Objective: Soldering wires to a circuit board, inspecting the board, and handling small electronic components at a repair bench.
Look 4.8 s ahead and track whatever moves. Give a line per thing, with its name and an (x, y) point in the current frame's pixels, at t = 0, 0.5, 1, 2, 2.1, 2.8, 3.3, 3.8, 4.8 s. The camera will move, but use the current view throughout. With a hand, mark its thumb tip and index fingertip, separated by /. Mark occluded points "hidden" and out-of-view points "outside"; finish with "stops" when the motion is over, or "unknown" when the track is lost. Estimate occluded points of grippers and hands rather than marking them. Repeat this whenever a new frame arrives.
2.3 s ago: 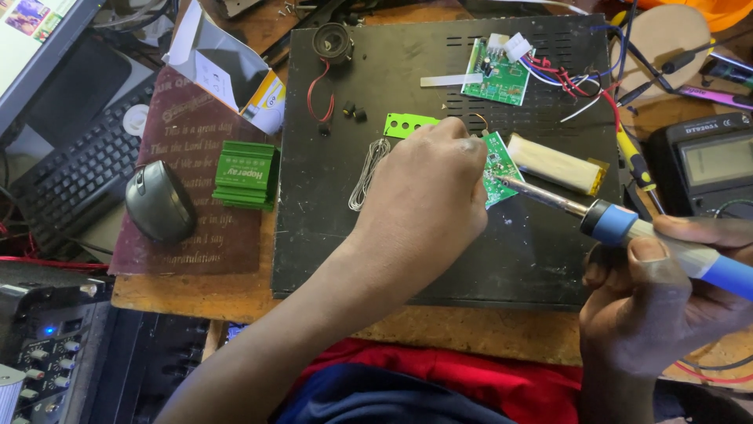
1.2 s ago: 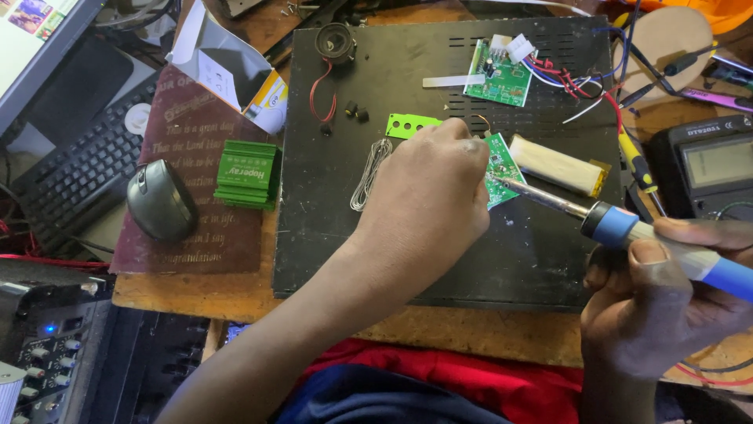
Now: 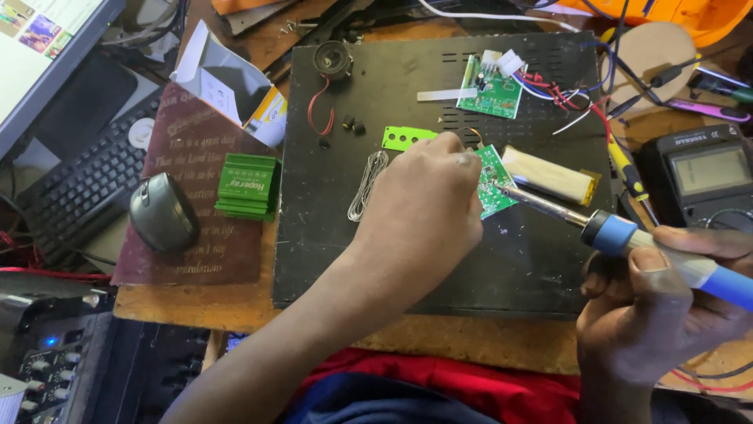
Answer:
blue soldering iron: (647, 245) (656, 253) (659, 255) (694, 232) (701, 232) (664, 223) (671, 241) (666, 244) (657, 225)
short thin wire: hidden hidden hidden hidden hidden (562, 228) (572, 255) (573, 265) hidden
left hand: (459, 190)/(448, 204) (468, 186)/(451, 203) (471, 200)/(471, 164) (493, 165)/(482, 175) (503, 166)/(495, 173) (545, 223)/(542, 219) (559, 266)/(558, 253) (551, 275)/(562, 275) (463, 217)/(456, 215)
right hand: (644, 255)/(662, 254) (649, 252)/(669, 248) (649, 252)/(672, 248) (679, 237)/(711, 217) (683, 240)/(719, 223) (568, 255)/(689, 201) (583, 264)/(702, 214) (603, 270)/(680, 208) (633, 218)/(661, 197)

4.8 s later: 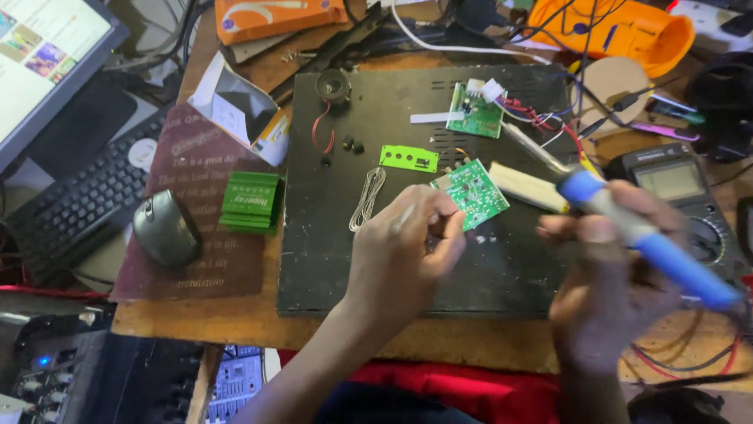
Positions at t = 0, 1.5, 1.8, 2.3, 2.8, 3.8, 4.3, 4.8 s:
blue soldering iron: (621, 221) (612, 258) stops
right hand: (601, 216)/(624, 198) (608, 252)/(614, 246) (607, 253)/(613, 247) (606, 252)/(612, 247) (606, 252)/(611, 248) (608, 251)/(613, 246) stops

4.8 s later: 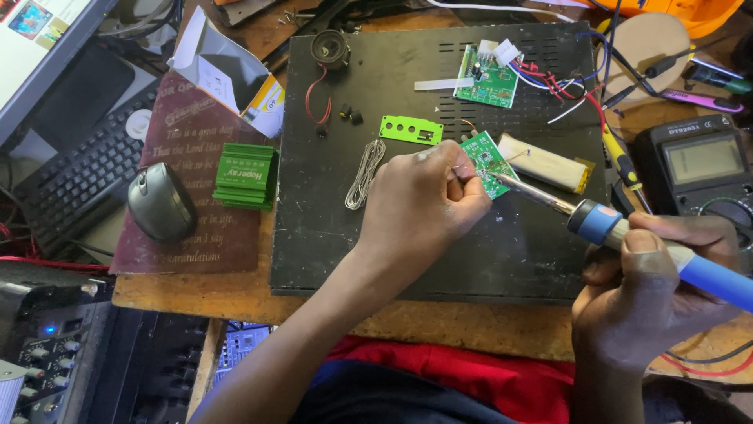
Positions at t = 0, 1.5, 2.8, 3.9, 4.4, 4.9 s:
blue soldering iron: (640, 243) (649, 245) (661, 242) (568, 188) stops
left hand: (462, 187)/(459, 187) (463, 186)/(458, 187) (460, 182)/(465, 175) (482, 195)/(485, 187) (487, 201)/(483, 181) (491, 194)/(485, 189)
right hand: (638, 240)/(643, 231) (648, 241)/(657, 237) (663, 239)/(659, 233) (513, 211)/(567, 163) (513, 211)/(566, 168) (511, 205)/(570, 167)

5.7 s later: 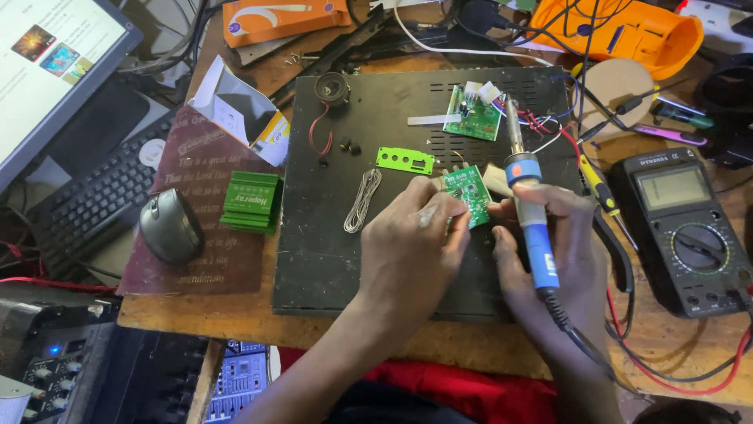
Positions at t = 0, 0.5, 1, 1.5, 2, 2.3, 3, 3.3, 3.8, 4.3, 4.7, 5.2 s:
blue soldering iron: (529, 212) (519, 202) (521, 203) (592, 244) (590, 287) (591, 293) (590, 291) (589, 291) (591, 292) (586, 291) (596, 293) (600, 293)
left hand: (461, 213)/(455, 215) (468, 215)/(460, 217) (459, 216)/(454, 216) (449, 212)/(450, 215) (452, 217)/(451, 219) (453, 215)/(450, 215) (450, 215)/(444, 222) stops
right hand: (501, 235)/(527, 196) (484, 220)/(513, 184) (487, 222)/(517, 183) (566, 234)/(599, 227) (575, 277)/(590, 277) (577, 285)/(594, 286) (577, 279)/(592, 282) (575, 278)/(586, 281) (579, 280)/(588, 281) (570, 275)/(583, 279) (581, 280)/(593, 279) (585, 279)/(598, 282)

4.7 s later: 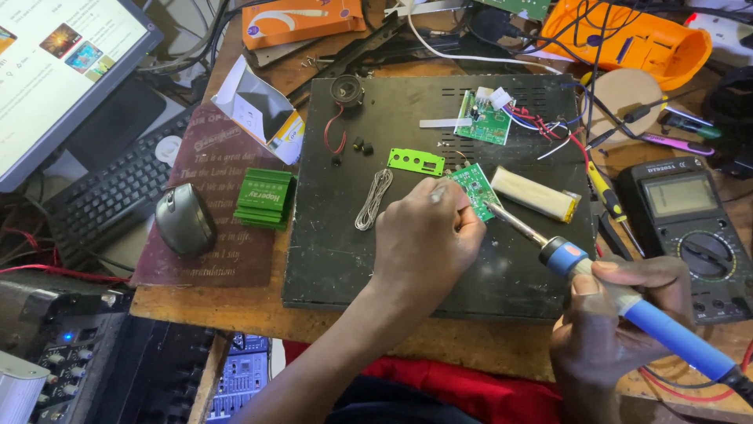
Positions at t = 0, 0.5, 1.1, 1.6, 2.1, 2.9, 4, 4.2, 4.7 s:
blue soldering iron: (605, 287) (609, 288) (620, 286) (703, 264) outside outside outside stops
small square green circuit board: (474, 192) (474, 192) (474, 192) (470, 199) (478, 203) (488, 205) (479, 208) (475, 208) (473, 210)
left hand: (458, 214)/(452, 225) (461, 214)/(453, 224) (456, 214)/(458, 204) (472, 240)/(437, 174) (472, 238)/(452, 181) (471, 238)/(451, 179) (468, 243)/(454, 173) (459, 242)/(453, 172) (460, 241)/(450, 161)
right hand: (589, 280)/(600, 278) (593, 279)/(606, 282) (603, 281)/(614, 284) (689, 279)/(705, 257) outside outside (637, 276)/(654, 278) (510, 254)/(529, 235) (497, 240)/(522, 189)

